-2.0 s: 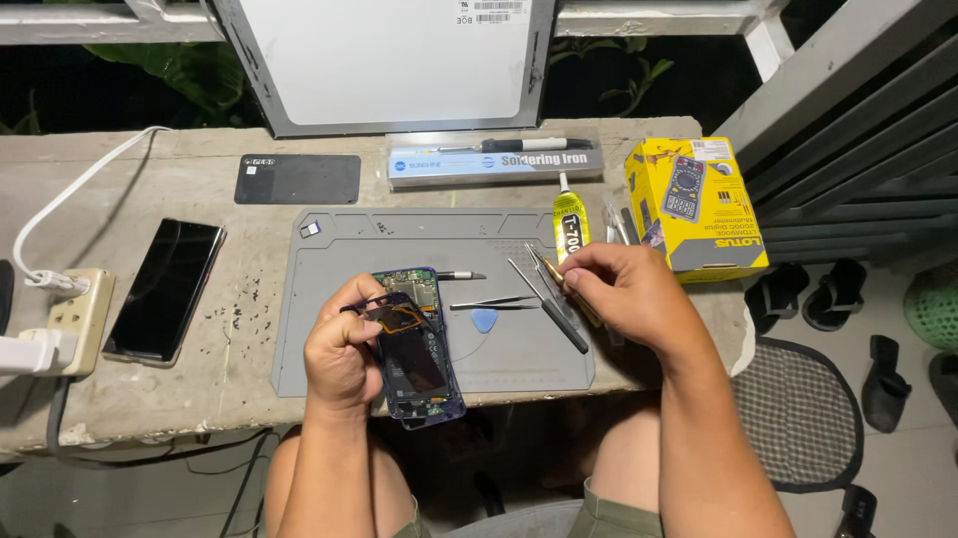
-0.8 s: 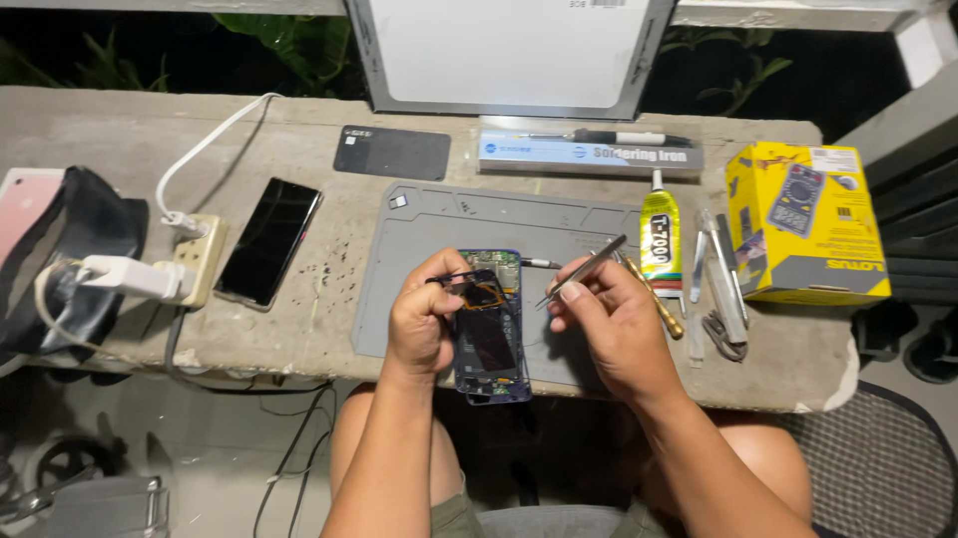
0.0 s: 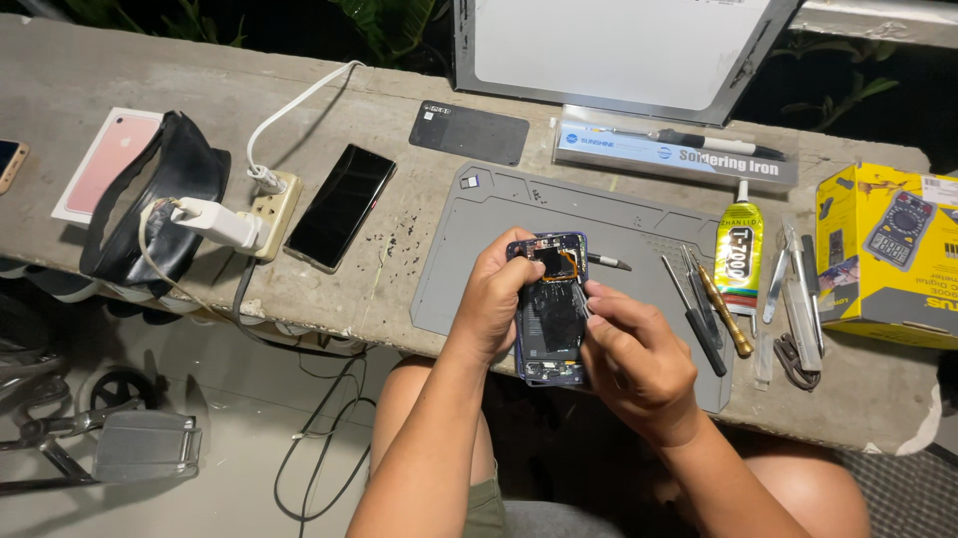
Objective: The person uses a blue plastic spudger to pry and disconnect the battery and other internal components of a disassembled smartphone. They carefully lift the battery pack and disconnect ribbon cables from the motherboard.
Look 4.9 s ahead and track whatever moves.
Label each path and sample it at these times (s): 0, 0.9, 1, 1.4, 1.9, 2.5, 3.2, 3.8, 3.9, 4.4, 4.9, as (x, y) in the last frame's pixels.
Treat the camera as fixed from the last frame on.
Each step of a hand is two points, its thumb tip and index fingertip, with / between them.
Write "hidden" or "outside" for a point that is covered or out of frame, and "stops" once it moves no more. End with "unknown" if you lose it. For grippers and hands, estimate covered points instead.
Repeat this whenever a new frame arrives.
opened smartphone body with battery and motherboard: (552, 306) (553, 305) (555, 305) (554, 307) (553, 300) (555, 303) (570, 294) (575, 308) (578, 314) stops
phone midframe with black and yellow patches: (549, 311) (549, 311) (549, 311) (550, 313) (555, 303) (573, 297) (646, 277) (651, 311) (662, 317) stops
metal tweezers: (593, 311) (610, 325) (635, 322) (636, 319) (682, 273) (651, 288) stops
left hand: (542, 270)/(543, 259) (538, 269)/(539, 258) (538, 270)/(539, 259) (530, 269)/(533, 257) (534, 257)/(535, 250) (506, 246)/(540, 241) (546, 288)/(569, 238) (568, 297)/(580, 249) (575, 302)/(588, 256) (578, 305)/(595, 266) (577, 297)/(576, 244)
right hand: (588, 321)/(584, 329) (598, 313)/(598, 324) (604, 311)/(612, 317) (602, 312)/(617, 308) (677, 283)/(677, 272) (525, 371)/(561, 317) (666, 292)/(668, 262) (635, 300)/(674, 240) (631, 302)/(667, 239) (616, 306)/(661, 239) (620, 306)/(659, 246)

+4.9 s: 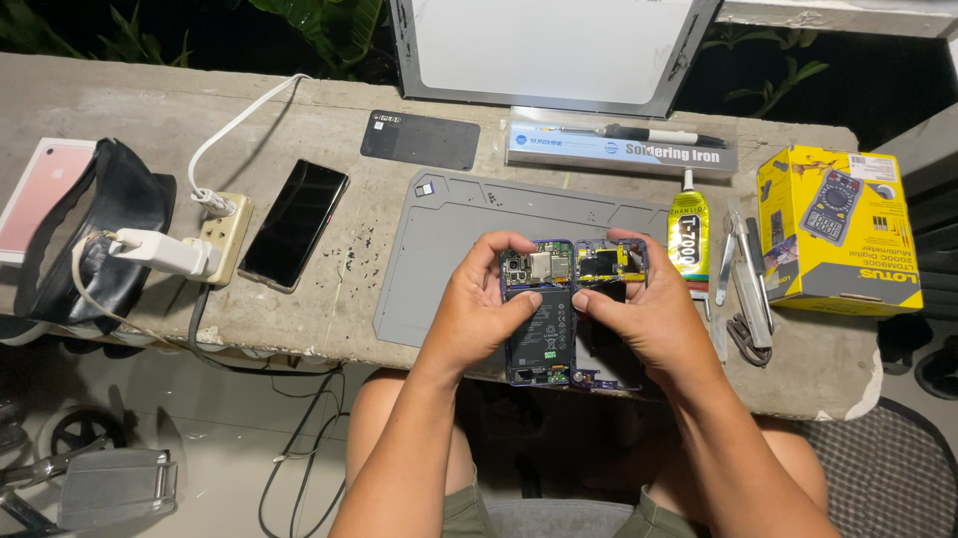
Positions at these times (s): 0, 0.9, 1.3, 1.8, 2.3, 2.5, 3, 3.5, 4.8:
opened smartphone body with battery and motherboard: (539, 314) (539, 308) (536, 307) (519, 302) (507, 288) (504, 288) (508, 291) (492, 297) (512, 310)
phone midframe with black and yellow patches: (609, 314) (614, 308) (633, 301) (591, 264) (562, 248) stops
left hand: (535, 296)/(530, 244) (533, 291)/(503, 227) (529, 288)/(495, 229) (510, 283)/(475, 225) (501, 271)/(458, 213) (500, 271)/(460, 213) (504, 273)/(473, 211) (491, 279)/(474, 211) (517, 289)/(509, 222)
right hand: (578, 302)/(613, 239) (573, 284)/(611, 242) (598, 269)/(643, 230) (599, 260)/(643, 201) (527, 327)/(517, 330) (521, 325)/(515, 327) (521, 320)/(525, 319) (548, 282)/(554, 285) (544, 294)/(530, 291)

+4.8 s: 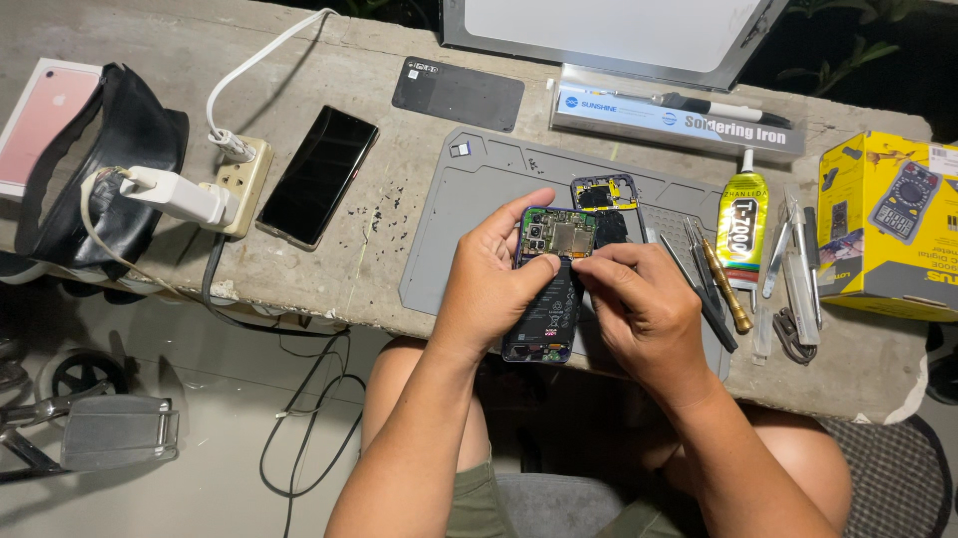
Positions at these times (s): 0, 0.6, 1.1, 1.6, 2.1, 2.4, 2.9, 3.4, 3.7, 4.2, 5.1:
opened smartphone body with battery and motherboard: (549, 285) (560, 300) (564, 302) (563, 307) (564, 310) (567, 313) (564, 312) (562, 309) (562, 309) (567, 303) (566, 301)
left hand: (557, 264)/(555, 191) (560, 261)/(550, 202) (565, 268)/(558, 207) (567, 276)/(564, 213) (567, 277)/(565, 215) (572, 280)/(571, 218) (571, 276)/(565, 216) (569, 276)/(562, 217) (568, 274)/(560, 216) (566, 270)/(564, 207) (567, 266)/(561, 202)
right hand: (588, 271)/(574, 267) (593, 270)/(591, 255) (588, 276)/(586, 267) (586, 280)/(586, 273) (587, 283)/(586, 277) (593, 286)/(596, 279) (602, 285)/(603, 279) (612, 274)/(599, 258) (599, 286)/(587, 271) (610, 292)/(608, 280) (619, 283)/(622, 251)

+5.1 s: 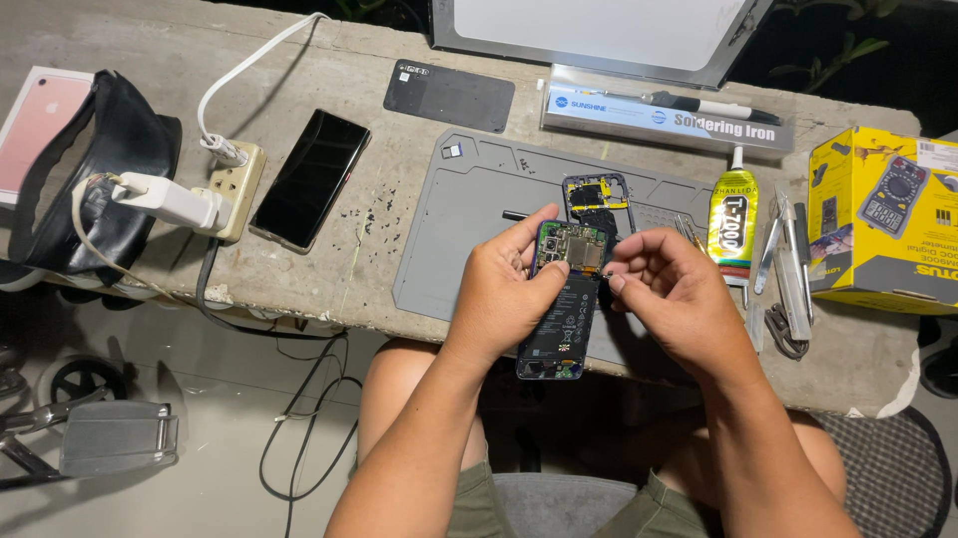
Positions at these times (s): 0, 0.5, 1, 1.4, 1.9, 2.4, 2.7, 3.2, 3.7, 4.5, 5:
opened smartphone body with battery and motherboard: (561, 300) (562, 297) (564, 298) (567, 298) (573, 294) (574, 295) (578, 298) (570, 301) (517, 287) (507, 292) (512, 309)
left hand: (562, 266)/(555, 202) (559, 261)/(553, 201) (562, 265)/(555, 206) (564, 263)/(556, 202) (568, 263)/(558, 201) (570, 265)/(561, 205) (569, 268)/(563, 209) (562, 265)/(552, 210) (518, 250)/(504, 191) (503, 254)/(496, 192) (525, 286)/(552, 242)
right hand: (614, 282)/(616, 250) (616, 273)/(631, 237) (610, 266)/(608, 249) (601, 268)/(604, 255) (610, 260)/(636, 242) (620, 255)/(639, 246) (627, 256)/(645, 248) (632, 256)/(626, 244) (587, 293)/(587, 271) (567, 274)/(566, 277) (572, 300)/(567, 298)

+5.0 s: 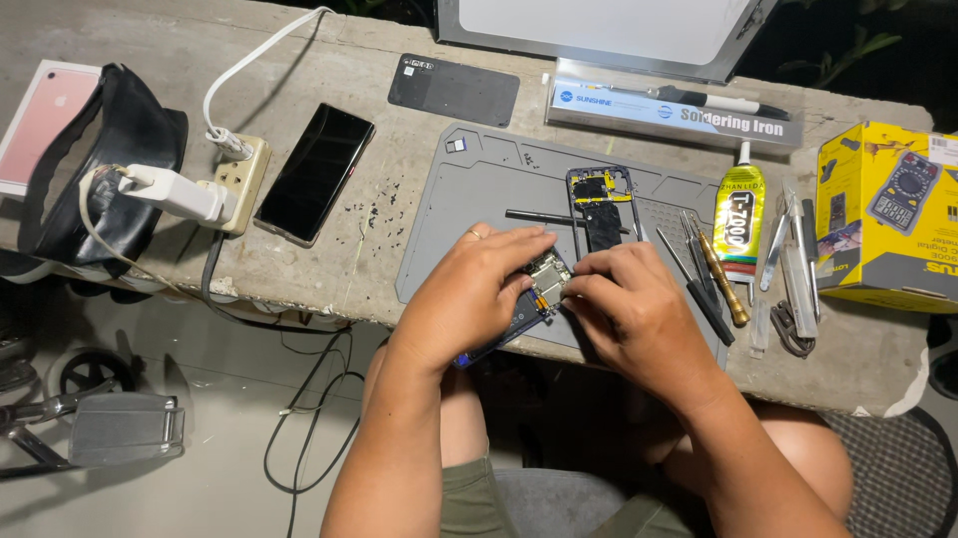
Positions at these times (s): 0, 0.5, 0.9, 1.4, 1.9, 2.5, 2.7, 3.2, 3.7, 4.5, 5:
opened smartphone body with battery and motherboard: (513, 303) (533, 289) (532, 287) (536, 283) stops
left hand: (527, 281)/(554, 237) (532, 293)/(541, 283) (528, 308)/(524, 314) stops
right hand: (575, 295)/(570, 293) (564, 308)/(555, 306) (553, 294)/(555, 297) stops

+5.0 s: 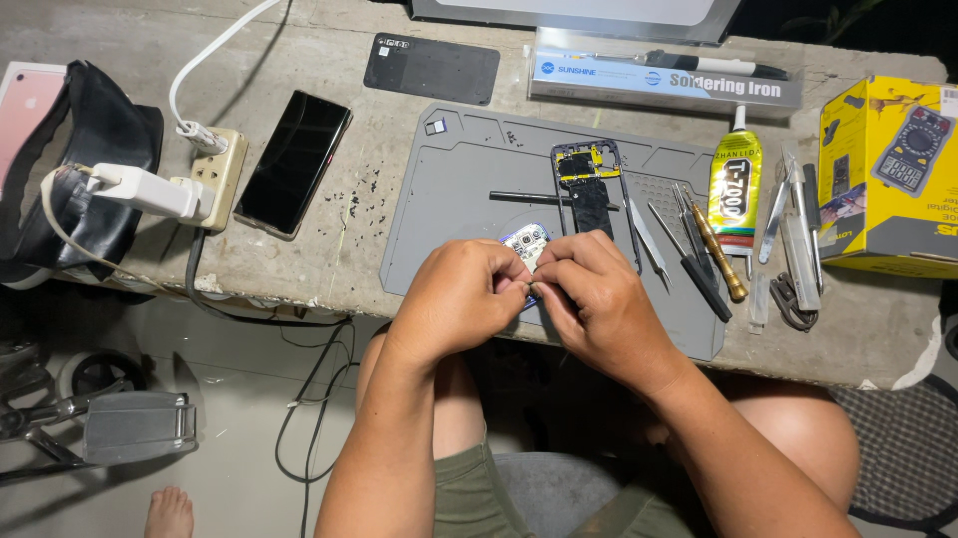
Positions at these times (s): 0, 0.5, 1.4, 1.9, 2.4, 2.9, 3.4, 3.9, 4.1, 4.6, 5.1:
opened smartphone body with battery and motherboard: (522, 263) (522, 262) (522, 259) (525, 263) (516, 276) (527, 278) (522, 277) stops
metal tweezers: (647, 241) (647, 241) (647, 241) (647, 241) (649, 232) (661, 224) (633, 252) (580, 295) (574, 290) (559, 279) (556, 280)
left hand: (519, 288)/(511, 299) (519, 289)/(511, 298) (522, 288)/(510, 298) (521, 294)/(512, 298) (514, 292)/(516, 290) (515, 277)/(522, 265) (517, 278)/(505, 291) (524, 278)/(521, 285) (525, 277)/(526, 281) (517, 273)/(514, 280) (520, 291)/(525, 288)
right hand: (539, 281)/(538, 286) (539, 280)/(539, 286) (538, 278)/(536, 285) (568, 273)/(560, 281) (677, 255)/(665, 248) (668, 247)/(665, 208) (609, 274)/(607, 258) (589, 320)/(579, 299) (589, 305)/(571, 281) (563, 284)/(548, 275) (559, 284)/(550, 277)

